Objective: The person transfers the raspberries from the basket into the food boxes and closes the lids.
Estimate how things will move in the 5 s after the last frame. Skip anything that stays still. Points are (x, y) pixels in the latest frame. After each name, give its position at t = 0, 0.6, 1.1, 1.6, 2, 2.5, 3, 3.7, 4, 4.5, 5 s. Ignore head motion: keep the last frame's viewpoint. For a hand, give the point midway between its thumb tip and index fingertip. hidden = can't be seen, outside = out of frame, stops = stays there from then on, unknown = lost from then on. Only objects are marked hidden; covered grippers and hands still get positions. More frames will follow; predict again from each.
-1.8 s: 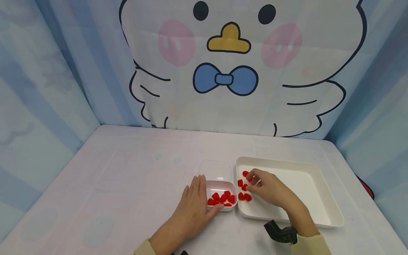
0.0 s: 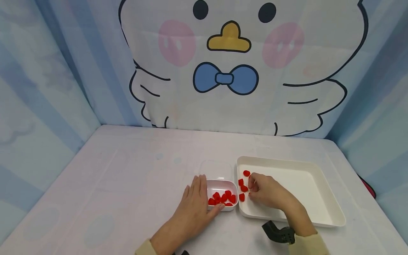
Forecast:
red raspberry: hidden hidden hidden (241, 182) (234, 183) (228, 185) (221, 191) stops
right hand: (250, 192) (250, 188) (248, 178) (241, 176) (234, 177) (228, 180) (230, 179) (243, 174) (247, 175) (248, 178) (248, 179)

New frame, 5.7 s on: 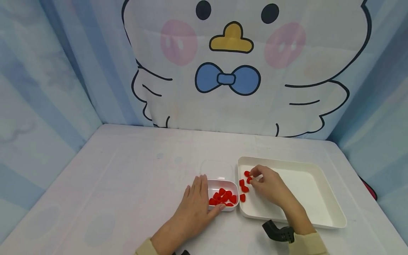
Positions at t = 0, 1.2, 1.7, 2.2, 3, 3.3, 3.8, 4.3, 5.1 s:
red raspberry: (249, 181) (249, 184) (252, 182) (253, 180) (248, 175) (246, 176) (239, 178) (233, 181) (227, 192)
right hand: (251, 179) (248, 181) (250, 181) (250, 178) (248, 174) (244, 174) (238, 177) (233, 181) (242, 175)

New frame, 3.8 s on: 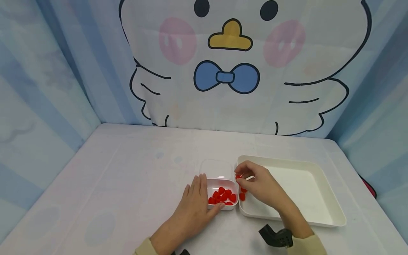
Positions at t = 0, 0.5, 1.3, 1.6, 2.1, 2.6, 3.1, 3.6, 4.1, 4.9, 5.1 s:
red raspberry: (238, 176) (233, 180) (227, 191) stops
red raspberry: (244, 190) (244, 190) (244, 190) (244, 190) (244, 190) (243, 189) (243, 189) (245, 185) (246, 183) (245, 179) (243, 178)
right hand: (238, 175) (233, 180) (241, 174) (245, 176) (246, 180) (245, 184) (245, 185) (247, 183) (246, 180) (245, 174) (244, 174)

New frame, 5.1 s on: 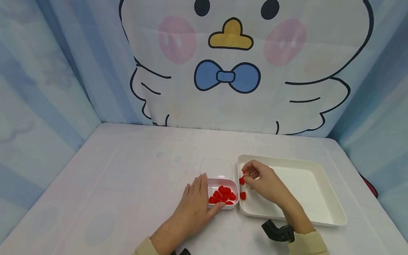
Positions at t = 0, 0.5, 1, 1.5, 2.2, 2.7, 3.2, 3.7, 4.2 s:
red raspberry: (244, 178) (241, 177) (235, 179) (231, 182) (233, 190) stops
right hand: (244, 173) (242, 172) (237, 175) (232, 178) (235, 177) (241, 176) (243, 178) (244, 176) (242, 179)

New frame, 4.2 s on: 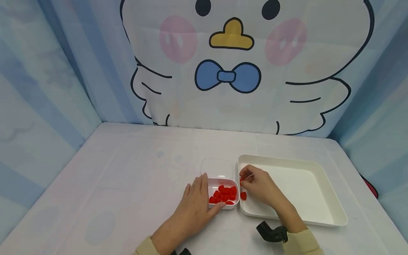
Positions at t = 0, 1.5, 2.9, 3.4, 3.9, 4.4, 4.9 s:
red raspberry: (242, 182) (242, 182) (239, 179) (234, 180) (226, 186) stops
right hand: (242, 179) (243, 177) (239, 174) (235, 175) (233, 177) (239, 174) (241, 178)

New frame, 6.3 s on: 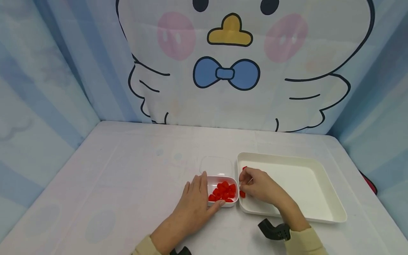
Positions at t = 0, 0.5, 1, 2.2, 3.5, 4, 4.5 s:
red raspberry: (242, 193) (242, 196) (244, 191) (243, 188) (245, 181) (244, 177) (244, 177)
right hand: (241, 184) (242, 190) (244, 185) (242, 185) (244, 178) (244, 173) (244, 174)

